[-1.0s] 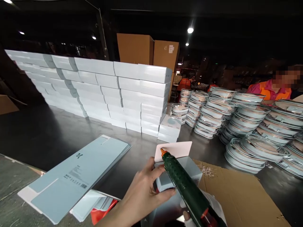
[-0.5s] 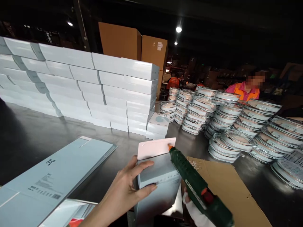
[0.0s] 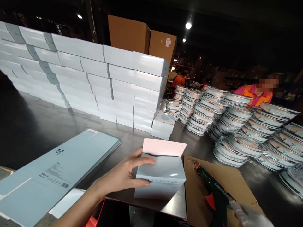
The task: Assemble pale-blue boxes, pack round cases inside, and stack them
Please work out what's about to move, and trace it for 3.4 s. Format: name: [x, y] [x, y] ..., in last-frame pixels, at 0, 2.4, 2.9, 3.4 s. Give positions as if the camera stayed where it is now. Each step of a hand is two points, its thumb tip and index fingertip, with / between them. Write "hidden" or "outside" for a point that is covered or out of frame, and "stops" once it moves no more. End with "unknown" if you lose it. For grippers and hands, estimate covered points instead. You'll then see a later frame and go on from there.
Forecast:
green hot glue gun: [215, 190] [221, 193] stops
pale-blue cardboard box: [161, 173] [167, 114] stops
pale-blue cardboard box: [57, 169] [64, 166] outside [160, 221]
left hand: [147, 184]/[155, 164] [72, 142]/[58, 149] [104, 199]/[100, 195] outside/[148, 195]

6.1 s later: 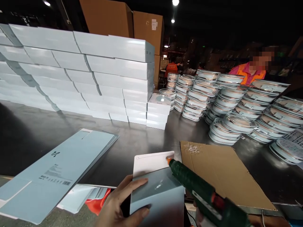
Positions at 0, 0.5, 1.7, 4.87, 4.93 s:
pale-blue cardboard box: [157, 192] [160, 197] [149, 189] [163, 160] [164, 159]
left hand: [145, 205]/[146, 181] [141, 215]/[145, 189] [140, 188]/[127, 155] [162, 165]/[161, 146] [162, 165]/[162, 147]

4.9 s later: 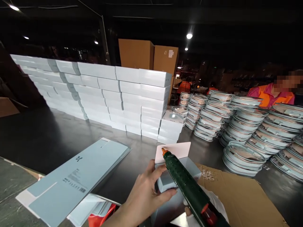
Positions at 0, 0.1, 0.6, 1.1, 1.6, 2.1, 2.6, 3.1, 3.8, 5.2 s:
green hot glue gun: hidden hidden hidden [219, 195] [219, 195] [219, 195] [219, 195] [219, 195] [219, 195] [238, 212]
pale-blue cardboard box: [175, 184] [176, 184] [171, 183] [162, 182] [159, 185] [182, 182] [174, 114] stops
pale-blue cardboard box: [77, 177] [77, 177] [77, 177] [77, 177] [77, 177] [77, 177] [77, 177] [76, 174] [134, 208] hidden
left hand: [173, 190]/[172, 168] [173, 191]/[173, 169] [164, 186]/[165, 168] [149, 189]/[155, 172] [150, 190]/[157, 184] [145, 169]/[147, 154] [110, 165]/[114, 160] [89, 151]/[73, 158] [128, 209]/[131, 186] unknown

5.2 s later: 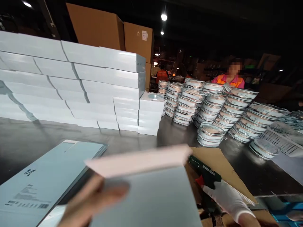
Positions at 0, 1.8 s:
green hot glue gun: [206, 173] [206, 165]
right hand: [203, 179]/[214, 186] [211, 168]/[212, 173]

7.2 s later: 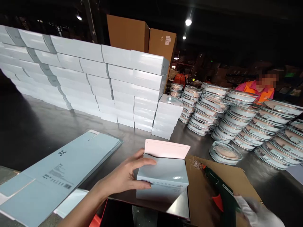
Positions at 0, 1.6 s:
green hot glue gun: [222, 192] [206, 176]
left hand: [150, 186]/[157, 165] [121, 147]/[119, 137]

